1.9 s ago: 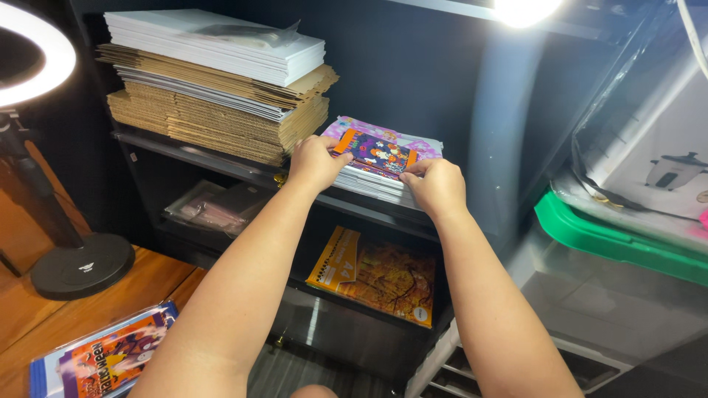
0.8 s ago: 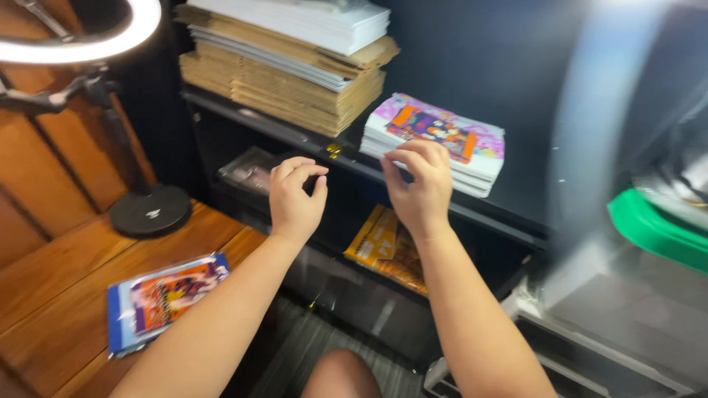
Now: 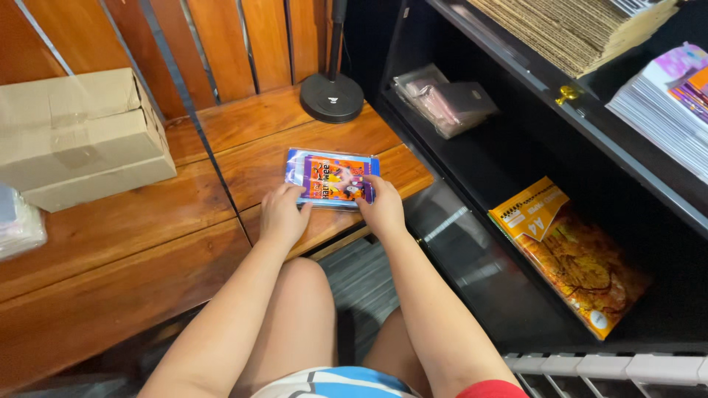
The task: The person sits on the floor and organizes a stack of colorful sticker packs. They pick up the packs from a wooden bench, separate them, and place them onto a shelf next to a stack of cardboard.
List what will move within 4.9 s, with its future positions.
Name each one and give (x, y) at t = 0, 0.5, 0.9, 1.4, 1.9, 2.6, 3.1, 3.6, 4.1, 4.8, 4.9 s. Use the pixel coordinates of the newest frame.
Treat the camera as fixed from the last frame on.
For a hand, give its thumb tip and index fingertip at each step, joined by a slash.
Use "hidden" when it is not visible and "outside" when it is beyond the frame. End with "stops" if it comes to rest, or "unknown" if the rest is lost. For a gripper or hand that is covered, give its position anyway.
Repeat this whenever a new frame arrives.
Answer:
orange Halloween-lettered packet with purple ends: (337, 180) (336, 180) (337, 180) (339, 180) (343, 178) (343, 175) (343, 177) (346, 174) (343, 177) (425, 140) (480, 124)
left hand: (309, 205)/(305, 191) (314, 203)/(309, 189) (312, 200)/(308, 190) (316, 201)/(303, 182) (318, 201)/(307, 178) (316, 199)/(310, 176) (316, 193)/(306, 169) (325, 194)/(314, 163) (320, 186)/(307, 166) (394, 171)/(372, 129) (436, 157)/(417, 110)
right hand: (357, 200)/(365, 177) (356, 204)/(370, 181) (358, 203)/(370, 184) (360, 201)/(371, 183) (361, 202)/(372, 185) (360, 202)/(372, 186) (360, 202)/(372, 186) (361, 203)/(366, 189) (366, 200)/(371, 188) (453, 178)/(468, 163) (508, 168)/(529, 153)

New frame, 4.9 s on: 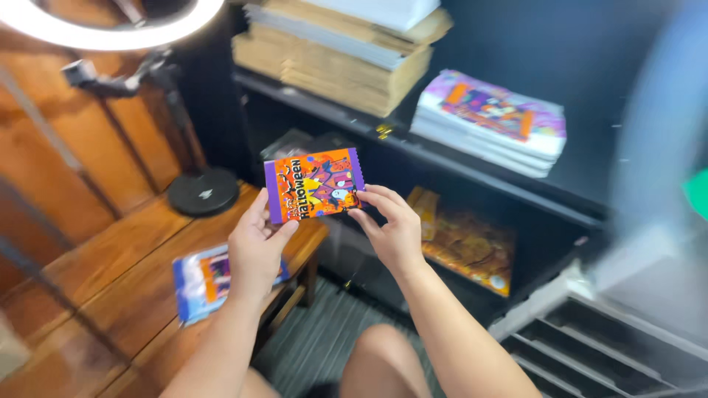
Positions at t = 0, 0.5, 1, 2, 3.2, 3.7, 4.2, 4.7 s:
orange Halloween-lettered packet with purple ends: (314, 185) (470, 74) (490, 90) (478, 112) hidden hidden hidden hidden
left hand: (296, 222)/(263, 189) (442, 105)/(422, 65) (460, 100)/(462, 86) (449, 113)/(447, 91) (208, 310)/(202, 296) (213, 309)/(206, 295) (212, 309)/(203, 293) (209, 298)/(204, 290)
right hand: (350, 210)/(357, 193) (507, 116)/(520, 104) (518, 123)/(523, 118) (509, 135)/(515, 122) (263, 278)/(264, 257) (263, 287)/(265, 269) stops

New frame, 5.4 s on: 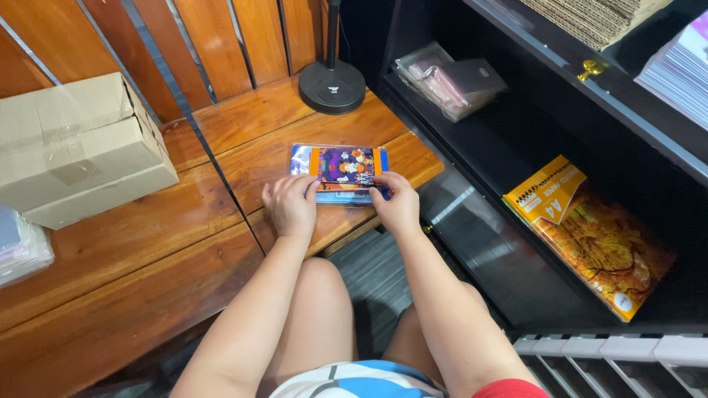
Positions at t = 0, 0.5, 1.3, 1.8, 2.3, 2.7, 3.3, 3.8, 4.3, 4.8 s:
purple ghost packet with orange ends: (345, 167) (346, 172) (348, 171) (393, 147) (621, 75) outside outside outside outside outside
left hand: (318, 183)/(316, 180) (317, 180)/(315, 177) (327, 188)/(311, 164) (360, 167)/(345, 140) (570, 115)/(561, 56) outside outside outside outside (552, 89)/(562, 65)
right hand: (371, 190)/(373, 177) (373, 191)/(377, 177) (370, 195)/(381, 174) (418, 183)/(435, 158) (670, 136)/outside outside outside outside outside outside

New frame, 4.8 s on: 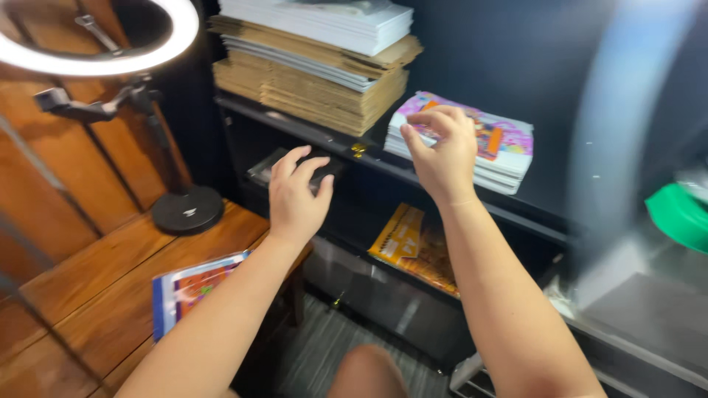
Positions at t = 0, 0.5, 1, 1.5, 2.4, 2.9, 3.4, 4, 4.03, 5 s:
orange packet with green cartoon and purple ends: (202, 290) (202, 290) (202, 290) (202, 290) (205, 297) (206, 298) (206, 297) (208, 297) (208, 297) (279, 205)
left hand: (326, 177)/(324, 160) (183, 307)/(177, 297) (188, 324)/(181, 307) (194, 328)/(192, 314) (193, 330)/(190, 318) (194, 330)/(190, 319) (195, 330)/(190, 320) (195, 329)/(191, 320) (195, 329)/(190, 320) (254, 238)/(244, 220)
right hand: (404, 129)/(410, 119) (257, 229)/(256, 224) (237, 307)/(242, 284) (241, 311)/(243, 292) (243, 310)/(246, 297) (244, 311)/(246, 297) (245, 311)/(245, 298) (245, 311)/(245, 298) (245, 311)/(245, 298) (316, 229)/(326, 203)

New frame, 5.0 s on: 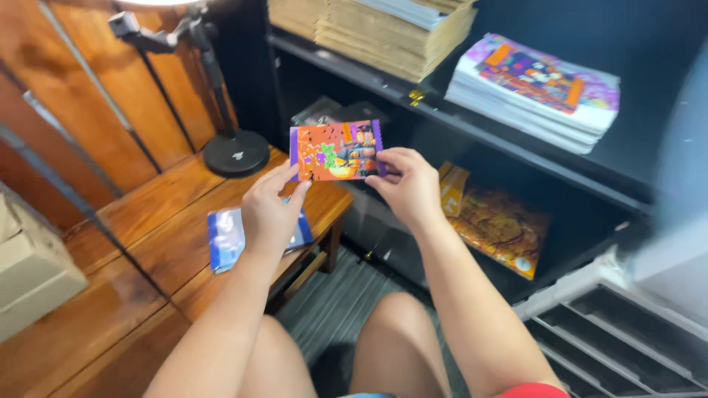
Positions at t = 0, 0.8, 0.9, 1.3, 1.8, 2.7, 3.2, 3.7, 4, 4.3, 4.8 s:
orange packet with green cartoon and purple ends: (336, 151) (543, 54) (545, 54) (534, 66) (527, 76) (522, 71) (512, 74) stops
blue plastic-wrapped pack: (234, 238) (234, 238) (234, 238) (234, 238) (234, 238) (234, 238) (234, 238) (234, 238) (260, 237) stops
left hand: (307, 185)/(298, 167) (498, 60)/(504, 44) (498, 62)/(506, 46) (494, 68)/(499, 51) (489, 79)/(491, 70) (488, 73)/(490, 57) (336, 149)/(333, 135) (226, 262)/(209, 249) (229, 267)/(203, 258) (230, 264)/(203, 258) (227, 258)/(207, 257)
right hand: (367, 180)/(377, 154) (566, 95)/(588, 70) (569, 94)/(586, 71) (559, 97)/(569, 78) (552, 101)/(557, 92) (559, 91)/(565, 82) (418, 90)/(420, 81) (310, 229)/(316, 219) (306, 240)/(310, 233) stops

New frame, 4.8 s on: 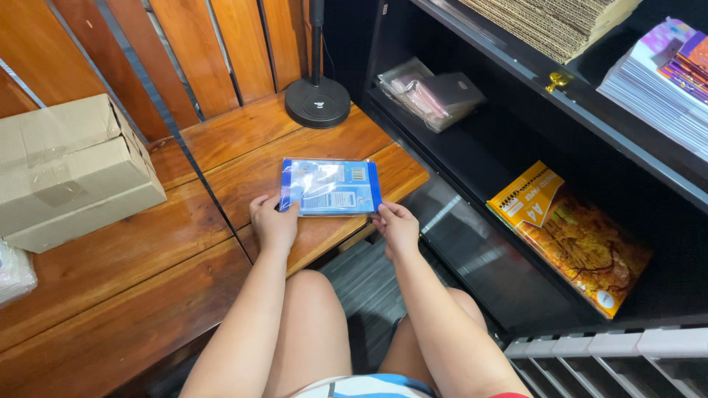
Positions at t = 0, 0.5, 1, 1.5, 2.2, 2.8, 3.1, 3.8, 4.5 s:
blue plastic-wrapped pack: (330, 187) (334, 185) (334, 187) (329, 190) (621, 68) outside outside outside outside
left hand: (297, 204)/(278, 197) (296, 204)/(282, 192) (295, 206)/(282, 193) (287, 203)/(273, 193) (483, 111)/(462, 67) outside outside (684, 58)/(691, 45) (671, 72)/(682, 53)
right hand: (380, 205)/(381, 202) (380, 207)/(385, 202) (379, 208)/(384, 202) (375, 209)/(382, 199) (684, 149)/outside outside outside outside outside

